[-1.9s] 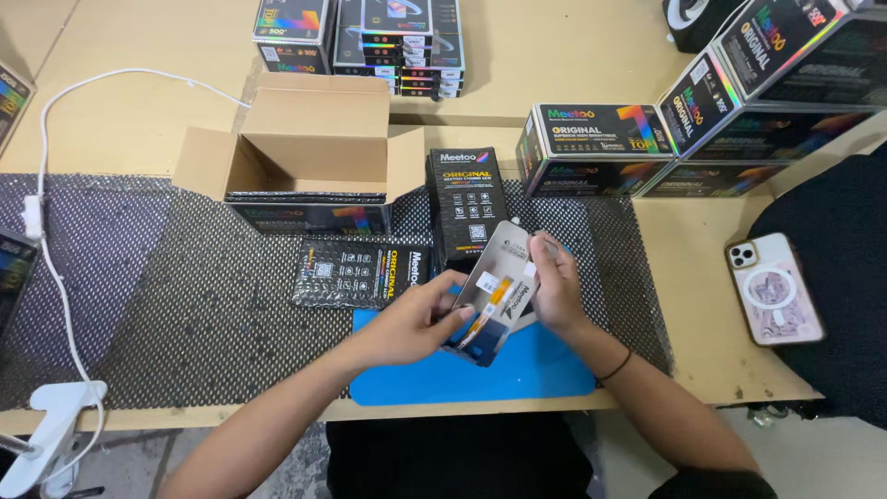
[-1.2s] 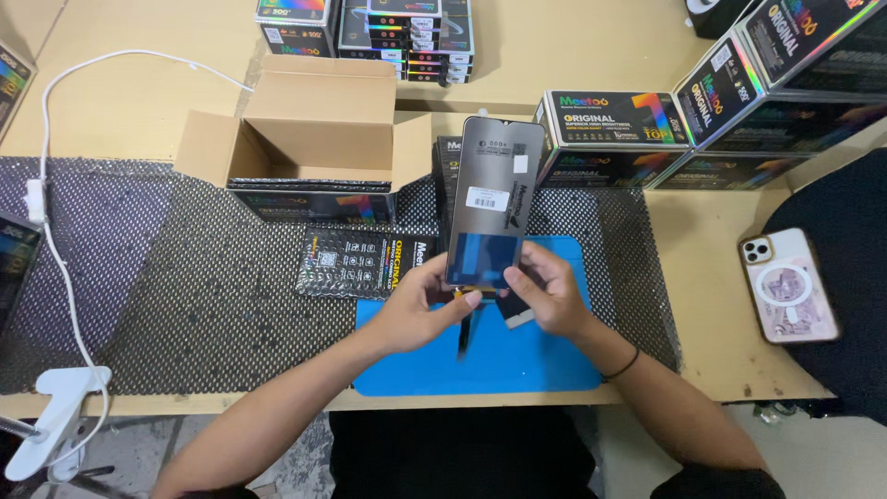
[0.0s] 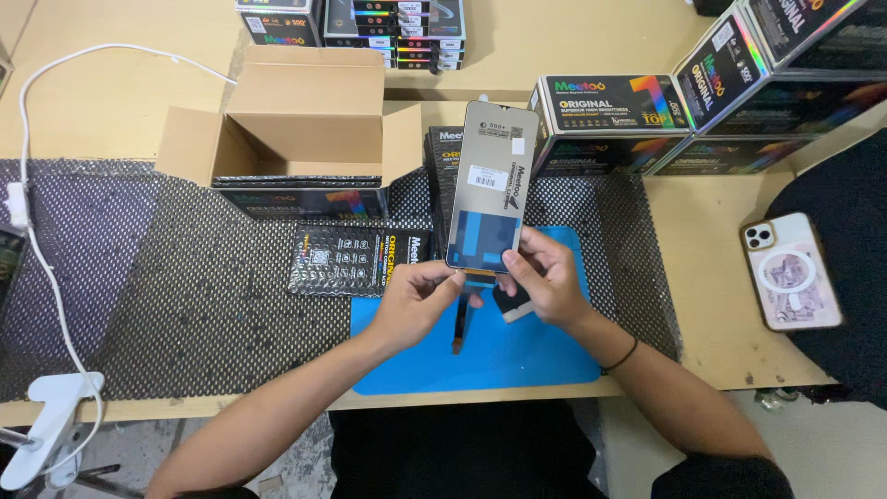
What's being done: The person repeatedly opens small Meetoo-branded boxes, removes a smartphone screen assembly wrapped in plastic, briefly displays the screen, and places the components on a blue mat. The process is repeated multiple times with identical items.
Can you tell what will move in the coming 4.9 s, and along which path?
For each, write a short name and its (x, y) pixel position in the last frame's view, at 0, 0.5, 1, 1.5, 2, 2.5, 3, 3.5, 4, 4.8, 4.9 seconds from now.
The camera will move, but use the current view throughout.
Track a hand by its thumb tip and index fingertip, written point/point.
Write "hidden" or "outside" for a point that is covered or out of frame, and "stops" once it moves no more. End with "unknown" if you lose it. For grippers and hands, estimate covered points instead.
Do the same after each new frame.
smartphone screen assembly with protective film: (492, 187) (486, 189) (494, 186) (568, 144) (549, 155) (530, 164) (525, 168) (472, 218) (470, 303) (446, 328) (437, 324)
left hand: (469, 277)/(478, 294) (476, 280)/(476, 275) (474, 278)/(484, 282) (490, 317)/(496, 262) (499, 353)/(506, 344) (493, 354)/(494, 345) (494, 353)/(495, 343) (479, 312)/(498, 329) (475, 358)/(476, 347) (448, 367)/(443, 332) (435, 356)/(440, 320)
right hand: (508, 255)/(491, 240) (495, 262)/(484, 234) (504, 258)/(493, 232) (572, 207)/(559, 181) (558, 209)/(547, 183) (542, 219)/(525, 200) (538, 221)/(521, 205) (506, 277)/(486, 267) (502, 360)/(465, 349) (464, 349)/(496, 332) (456, 340)/(491, 314)

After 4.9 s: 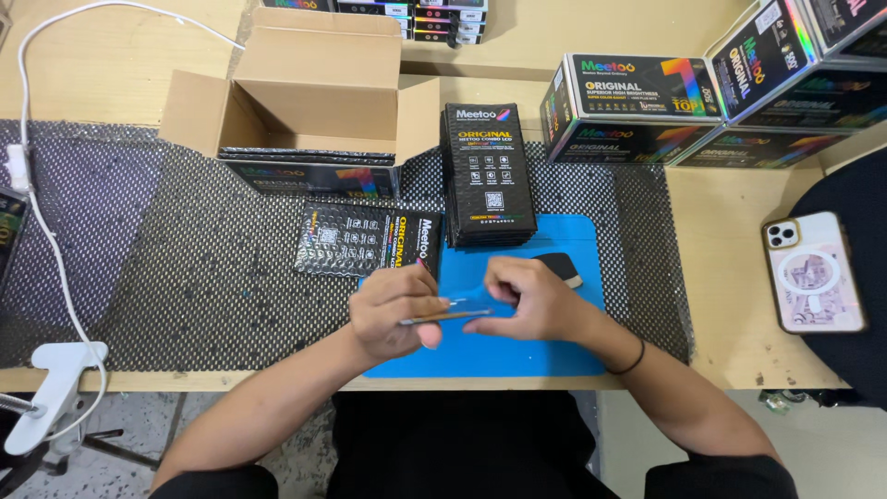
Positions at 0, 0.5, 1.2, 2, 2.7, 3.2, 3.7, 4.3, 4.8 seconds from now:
smartphone screen assembly with protective film: (448, 310) (443, 264) (514, 225) (516, 236) (426, 161) (458, 167) (470, 172) stops
left hand: (446, 344)/(451, 306) (388, 237)/(416, 249) (481, 285)/(468, 240) (489, 292)/(501, 255) (455, 241)/(412, 183) (462, 264)/(418, 185) (462, 269)/(425, 190) (464, 269)/(436, 199) (468, 268)/(441, 194)
right hand: (466, 327)/(502, 301) (473, 303)/(477, 304) (581, 194)/(580, 184) (575, 198)/(573, 194) (592, 273)/(595, 268) (639, 247)/(631, 244) (638, 241)/(625, 237) (633, 239)/(619, 237) (629, 240)/(616, 238)

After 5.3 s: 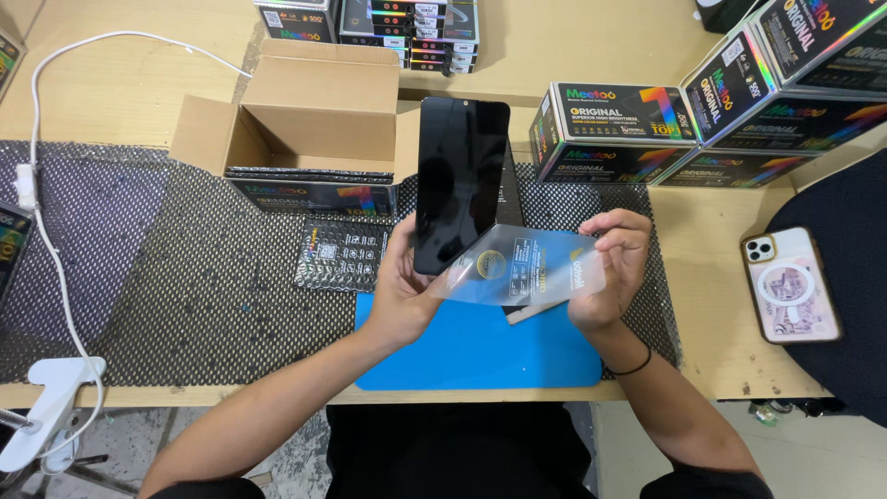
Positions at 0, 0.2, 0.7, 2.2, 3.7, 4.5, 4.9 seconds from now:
smartphone screen assembly with protective film: (460, 186) (459, 185) (460, 185) (449, 174) (486, 201) stops
left hand: (461, 274)/(432, 208) (457, 269)/(429, 206) (459, 267)/(430, 202) (447, 270)/(426, 207) (466, 285)/(460, 222) (458, 275)/(457, 219) (442, 261)/(454, 221)
right hand: (609, 252)/(597, 251) (606, 251)/(594, 251) (542, 307)/(547, 299) (440, 411)/(437, 415) (585, 158)/(575, 162) (504, 264)/(491, 255) (486, 291)/(470, 287)

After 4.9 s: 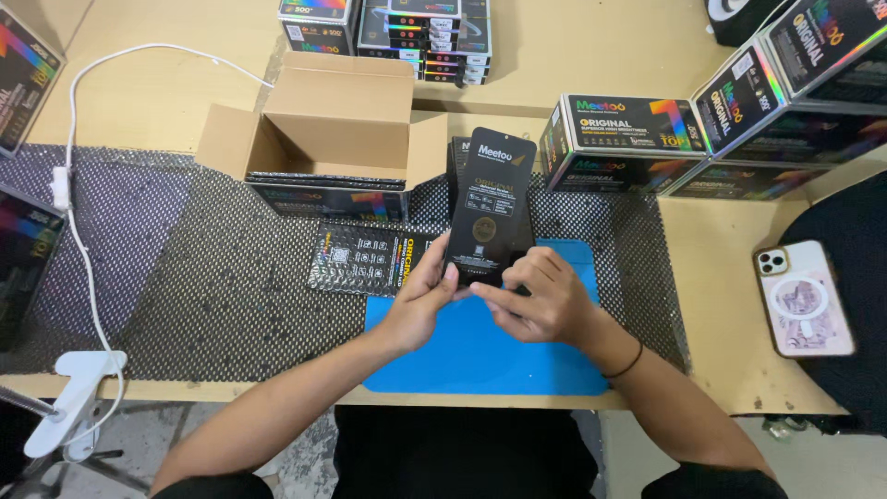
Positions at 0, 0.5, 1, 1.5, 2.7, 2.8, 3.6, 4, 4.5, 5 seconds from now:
smartphone screen assembly with protective film: (491, 209) (509, 222) (526, 247) (510, 222) (485, 209) (474, 214) (477, 244) (534, 205) (487, 241) (443, 299)
black Meetoo bubble sleeve: (377, 262) (377, 262) (377, 262) (377, 262) (377, 262) (377, 262) (377, 262) (380, 260) (422, 326) (441, 343)
left hand: (452, 266)/(464, 228) (467, 280)/(480, 231) (483, 299)/(502, 253) (462, 281)/(479, 234) (462, 279)/(461, 231) (467, 283)/(460, 235) (478, 287)/(483, 250) (425, 250)/(430, 240) (419, 294)/(410, 258) (382, 254)/(393, 230)
right hand: (494, 295)/(479, 291) (510, 265)/(500, 254) (588, 206)/(574, 192) (591, 205)/(590, 166) (508, 260)/(498, 238) (503, 265)/(495, 245) (497, 279)/(484, 267) (531, 244)/(519, 225) (502, 277)/(490, 264) (468, 331)/(464, 324)

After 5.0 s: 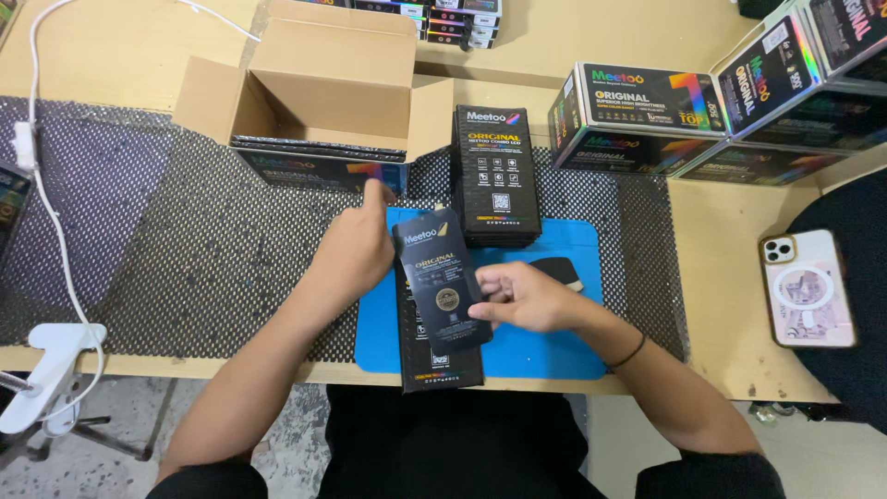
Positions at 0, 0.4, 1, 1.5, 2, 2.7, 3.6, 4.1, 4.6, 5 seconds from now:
smartphone screen assembly with protective film: (442, 279) (437, 289) (437, 312) stops
black squeegee with pale felt edge: (554, 273) (554, 273) (533, 282) (504, 313) (439, 380) (437, 380) (418, 361) (399, 301) (404, 264) (425, 296)
left hand: (378, 230)/(390, 204) (434, 234)/(435, 229) (431, 255)/(427, 251) (437, 259)/(434, 252) (447, 250)/(434, 255) (457, 257)/(446, 256) (452, 243)/(435, 244) (407, 247)/(417, 235) (389, 242)/(402, 228) (406, 249)/(404, 239)
right hand: (467, 313)/(463, 305) (465, 333)/(476, 311) (543, 310)/(541, 266) (536, 320)/(517, 316) (465, 396)/(445, 386) (468, 388)/(443, 378) (468, 371)/(435, 359) (448, 304)/(432, 295) (443, 272)/(424, 262) (464, 283)/(446, 271)

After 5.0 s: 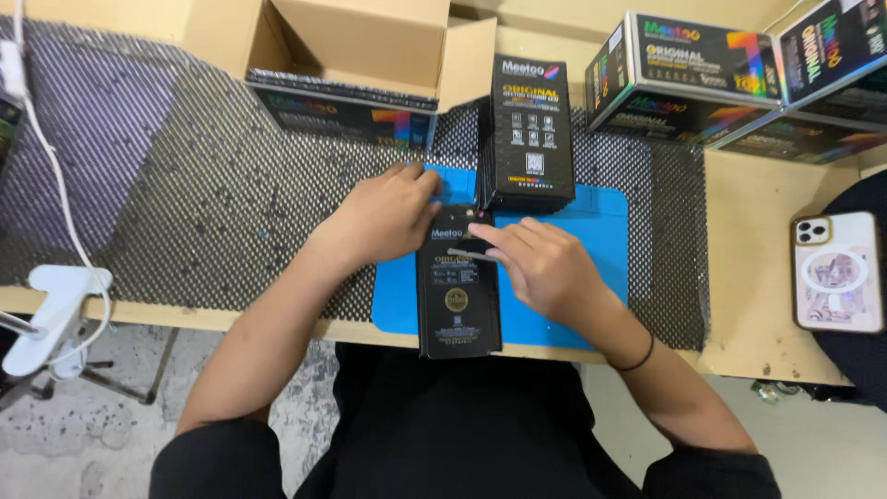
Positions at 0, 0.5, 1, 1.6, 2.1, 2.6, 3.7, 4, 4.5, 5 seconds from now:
smartphone screen assembly with protective film: (456, 280) (457, 283) (458, 279) (448, 271) (501, 256) (589, 219) (642, 159) (707, 139) (634, 167) hidden
black Meetoo bubble sleeve: (460, 284) (460, 284) (460, 284) (460, 284) (460, 284) (437, 276) (416, 251) (446, 220) (459, 193) (459, 203)
black squeegee with pale felt edge: (474, 256) (484, 336) (552, 292) (536, 266) (572, 256) stops
left hand: (432, 207)/(429, 197) (449, 233)/(431, 207) (454, 231)/(431, 207) (444, 252)/(422, 204) (504, 222)/(486, 186) (425, 238)/(415, 198) (465, 280)/(431, 186) (492, 244)/(466, 147) (513, 227)/(497, 125) (514, 227)/(512, 149)
right hand: (495, 247)/(476, 232) (497, 317)/(474, 328) (548, 278)/(521, 283) (525, 255)/(517, 248) (539, 235)/(550, 160) (634, 185)/(641, 147) (699, 171)/(737, 136) (759, 173)/(820, 151) (691, 200)/(762, 176) (538, 242)/(540, 199)

